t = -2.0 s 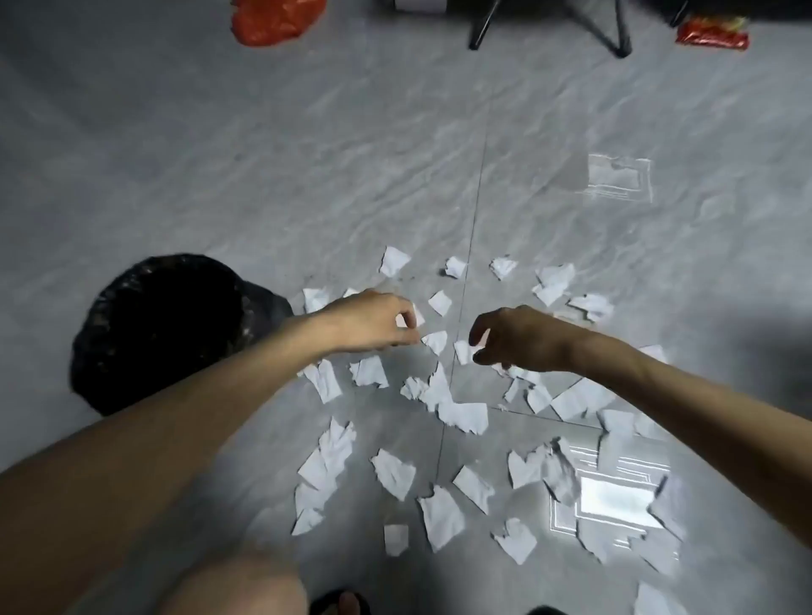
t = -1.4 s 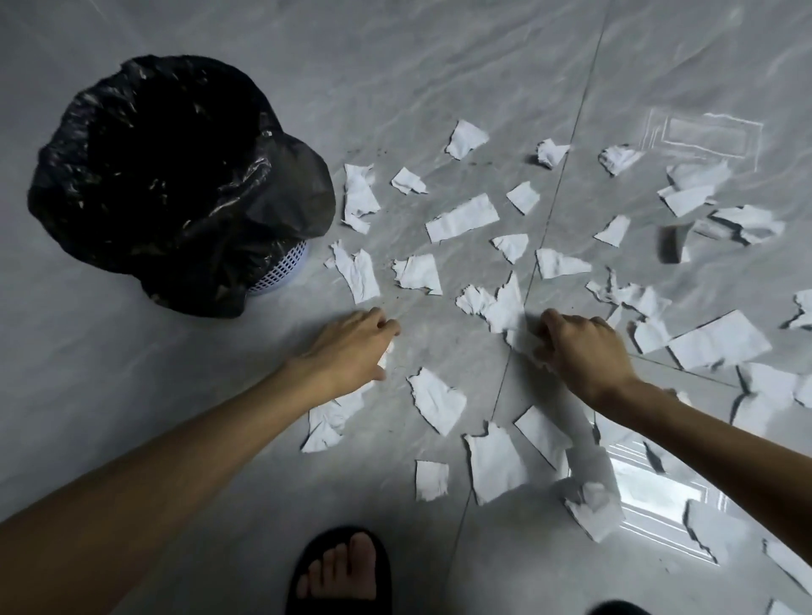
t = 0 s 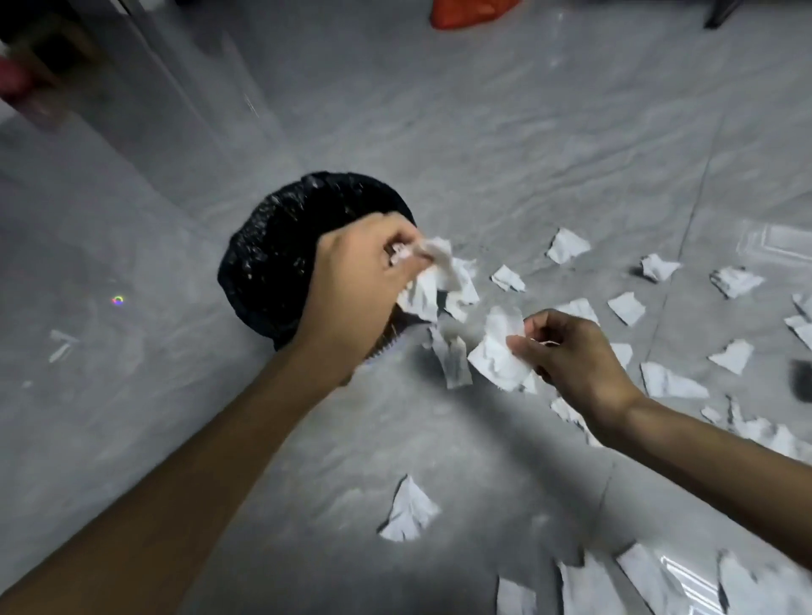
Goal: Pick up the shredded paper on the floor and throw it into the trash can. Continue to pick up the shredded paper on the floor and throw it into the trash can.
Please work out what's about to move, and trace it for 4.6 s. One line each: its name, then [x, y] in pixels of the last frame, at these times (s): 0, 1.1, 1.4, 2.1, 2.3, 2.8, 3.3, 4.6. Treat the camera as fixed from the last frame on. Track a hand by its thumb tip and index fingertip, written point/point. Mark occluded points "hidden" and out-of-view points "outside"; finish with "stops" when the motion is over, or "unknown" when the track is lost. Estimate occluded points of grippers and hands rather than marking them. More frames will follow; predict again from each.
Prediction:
triangular white paper scrap: [409, 511] [409, 511] [413, 520] [471, 397] [473, 398] [451, 245] [332, 293] hidden
ragged white paper strip: [453, 359] [453, 359] [453, 359] [463, 355] [472, 394] [453, 247] hidden hidden
small square white paper scrap: [515, 597] [515, 597] outside [577, 473] [614, 437] [542, 333] [359, 217] hidden
jagged white paper scrap: [574, 416] [574, 416] [574, 416] [574, 416] [588, 416] [539, 321] [349, 204] hidden
large white paper scrap: [590, 588] [590, 588] [590, 588] [590, 588] [590, 588] [590, 588] hidden outside
left hand: [428, 258]/[418, 256] [425, 482]/[437, 427] [404, 524]/[416, 486] [469, 393]/[463, 383] [469, 391]/[464, 384] [442, 236]/[435, 230] [309, 278]/[306, 251] [518, 391]/[514, 388]
right hand: [509, 341]/[525, 349] [505, 556]/[490, 514] [502, 587]/[487, 587] [585, 455]/[585, 455] [619, 430]/[613, 417] [549, 326]/[556, 330] [362, 215]/[363, 211] outside/[586, 612]

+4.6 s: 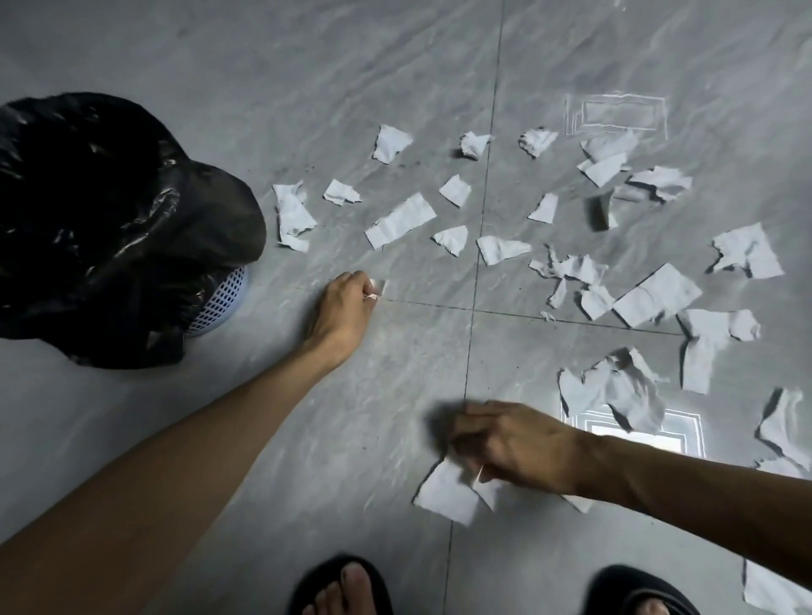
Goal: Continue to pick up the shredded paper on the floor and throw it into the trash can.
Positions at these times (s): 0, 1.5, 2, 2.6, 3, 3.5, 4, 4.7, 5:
white paper scrap: [376, 290] [432, 254] [46, 144] hidden hidden hidden hidden hidden hidden
large white paper scrap: [450, 488] [511, 251] [161, 77] hidden hidden hidden hidden hidden hidden
long ragged white paper scrap: [293, 214] [293, 214] [293, 214] [293, 214] [286, 187] [300, 194] [335, 206] [321, 185] [109, 193]
small white paper scrap: [341, 193] [341, 193] [341, 193] [341, 193] [341, 193] [341, 193] [343, 184] [323, 144] [84, 160]
rectangular white paper strip: [400, 221] [400, 221] [400, 221] [400, 221] [394, 236] [436, 202] [437, 197] [411, 195] [160, 81]
left hand: [371, 298]/[367, 297] [432, 256]/[428, 260] [35, 160]/[33, 157] [122, 124]/[137, 96] [324, 203]/[320, 180] [326, 193]/[313, 164] [333, 179]/[330, 180] [302, 142]/[296, 141] [81, 173]/[60, 141]
right hand: [469, 469]/[464, 463] [514, 247]/[518, 249] [160, 84]/[141, 57] [318, 152]/[308, 142] [411, 229]/[409, 228] [456, 194]/[449, 197] [454, 196]/[444, 186] [406, 193]/[401, 187] [173, 88]/[164, 69]

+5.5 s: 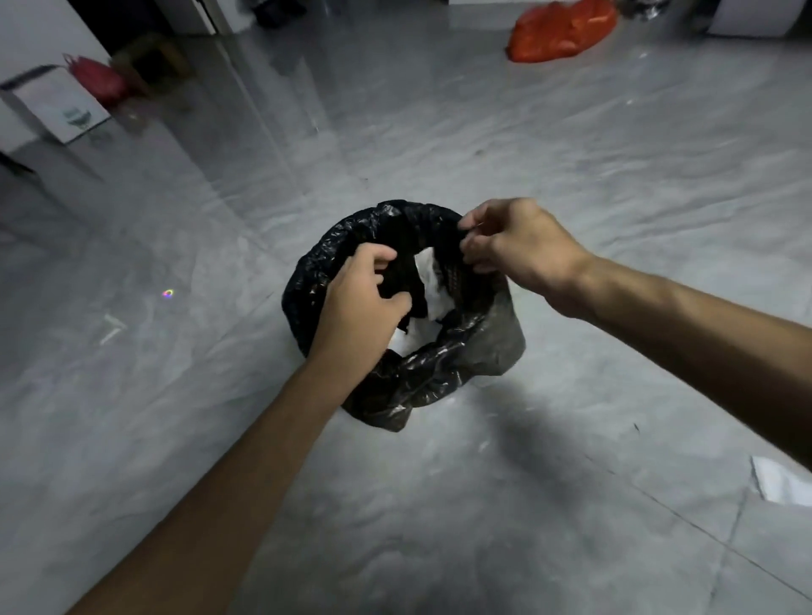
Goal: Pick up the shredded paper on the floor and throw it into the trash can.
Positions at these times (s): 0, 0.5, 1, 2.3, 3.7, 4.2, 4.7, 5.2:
tapered white paper scrap: [780, 483] [780, 483] [772, 485] [795, 504] [546, 341] [386, 316] hidden hidden
crumpled white paper scraps: outside outside outside hidden [643, 378] [430, 315] hidden hidden
left hand: [415, 292]/[407, 255] outside outside outside [582, 354]/[584, 349] [380, 302]/[380, 294] [782, 438]/[780, 406] outside
right hand: [481, 250]/[470, 243] outside outside outside [635, 356]/[640, 358] [454, 256]/[442, 242] outside outside

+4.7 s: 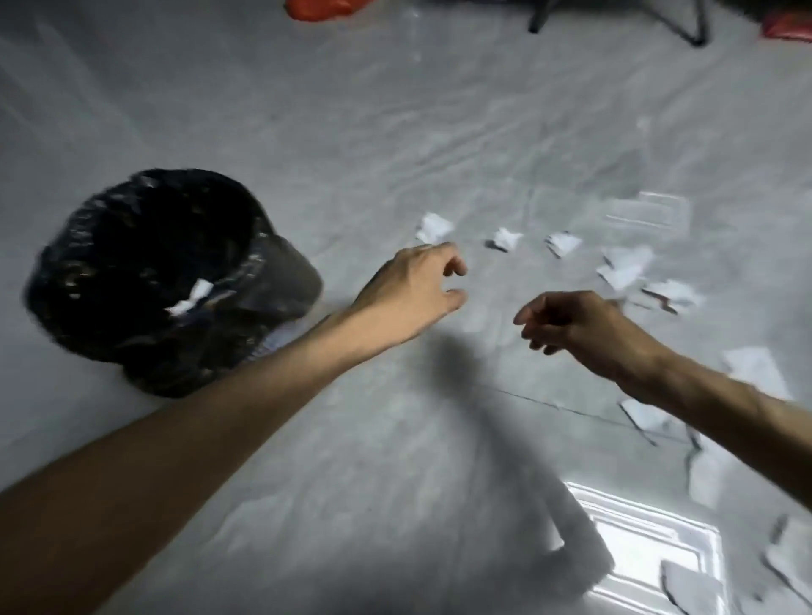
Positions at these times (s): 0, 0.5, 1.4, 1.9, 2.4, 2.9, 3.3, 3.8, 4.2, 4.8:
large rectangular white paper scrap: [647, 412] [647, 412] [647, 412] [647, 412] [647, 412] [611, 415] [534, 382] [531, 434] [586, 470] [564, 430]
bunch of large white paper scraps: outside outside outside outside outside [753, 571] [635, 466] [689, 566] [712, 574] [655, 463]
left hand: [460, 294]/[460, 274] [575, 429]/[589, 414] [571, 405]/[563, 405] [567, 405]/[569, 400] [633, 406]/[627, 405] [632, 407]/[636, 412] [552, 361]/[566, 365] [544, 445]/[547, 426] [612, 468]/[613, 459] [583, 411]/[573, 411]
right hand: [529, 334]/[516, 332] [686, 585]/[676, 542] outside outside/[796, 606] [789, 610]/[788, 612] [732, 536]/[750, 553] [634, 445]/[648, 459] [681, 538]/[705, 554] [693, 540]/[728, 562] [654, 442]/[654, 449]

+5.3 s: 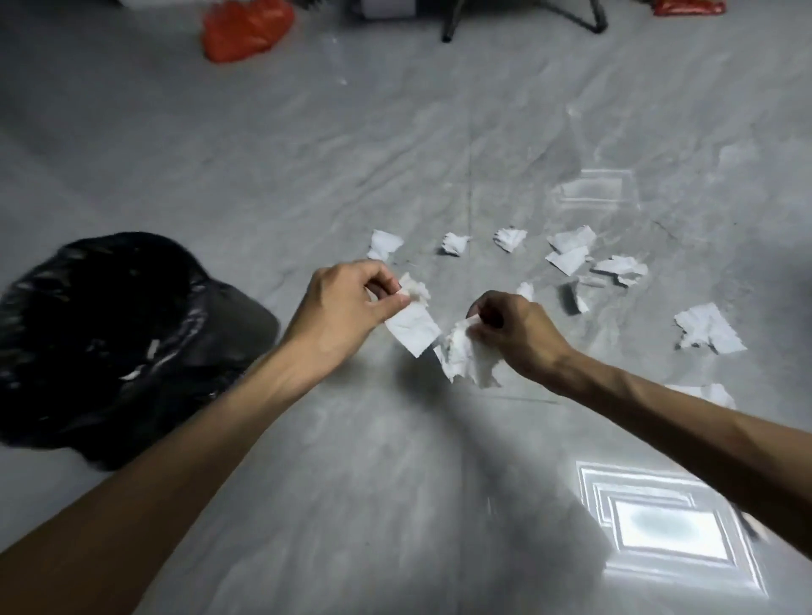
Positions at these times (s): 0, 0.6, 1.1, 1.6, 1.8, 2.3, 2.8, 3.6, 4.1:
large rectangular white paper scrap: [411, 320] [84, 366] hidden hidden hidden hidden hidden hidden hidden
bunch of large white paper scraps: [467, 351] [102, 290] hidden hidden hidden hidden hidden hidden hidden
curled white paper scrap: [581, 294] [581, 294] [581, 294] [581, 294] [581, 294] [599, 296] [614, 327] [537, 330] [449, 250]
long white paper scrap: [702, 394] [702, 394] [702, 394] [702, 394] [702, 394] [703, 441] [749, 499] [691, 348] [491, 292]
forked white paper scrap: [708, 328] [708, 328] [708, 328] [708, 328] [708, 328] [708, 328] [708, 328] [693, 328] [496, 293]
left hand: [401, 294]/[388, 295] [25, 342]/[46, 327] [256, 255]/[267, 251] [589, 315]/[592, 318] [597, 346]/[602, 344] [599, 311]/[598, 290] [614, 329]/[609, 303] [547, 296]/[540, 303] [471, 202]/[465, 206]
right hand: [472, 324]/[466, 321] [104, 274]/[101, 270] [317, 264]/[307, 267] [686, 401]/[681, 372] [692, 422]/[690, 400] [690, 424]/[686, 417] [751, 504]/[748, 502] [696, 346]/[698, 348] [499, 286]/[502, 285]

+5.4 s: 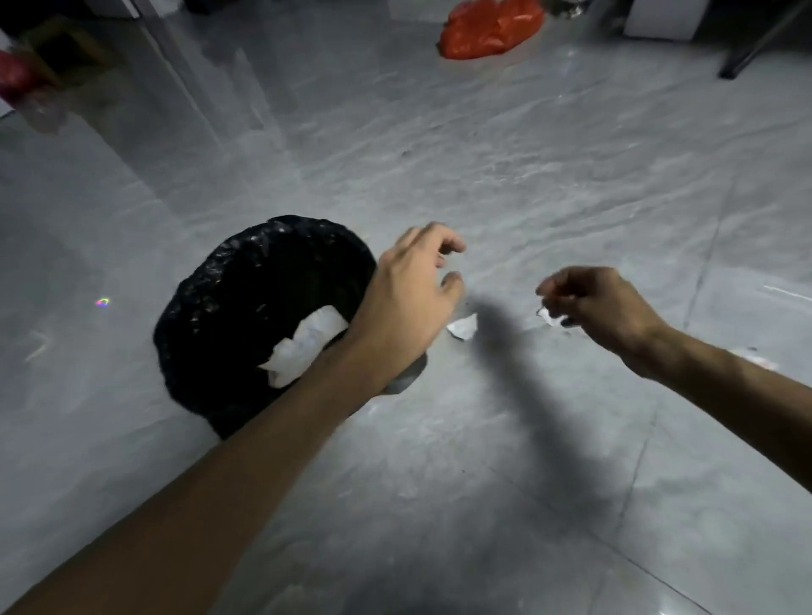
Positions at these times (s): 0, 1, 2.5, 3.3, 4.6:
white paper scrap: [463, 327] [571, 305] hidden hidden hidden
small crumpled white paper scrap: [551, 316] [688, 352] hidden hidden hidden
overlapping white paper scraps: outside outside outside outside [656, 246]
folded white paper scrap: outside outside outside outside [614, 343]
left hand: [461, 276]/[469, 253] [568, 325]/[563, 319] [298, 315]/[286, 277] outside [638, 248]/[630, 238]
right hand: [560, 311]/[549, 309] [687, 353]/[688, 354] [341, 277]/[341, 247] outside [626, 362]/[614, 370]

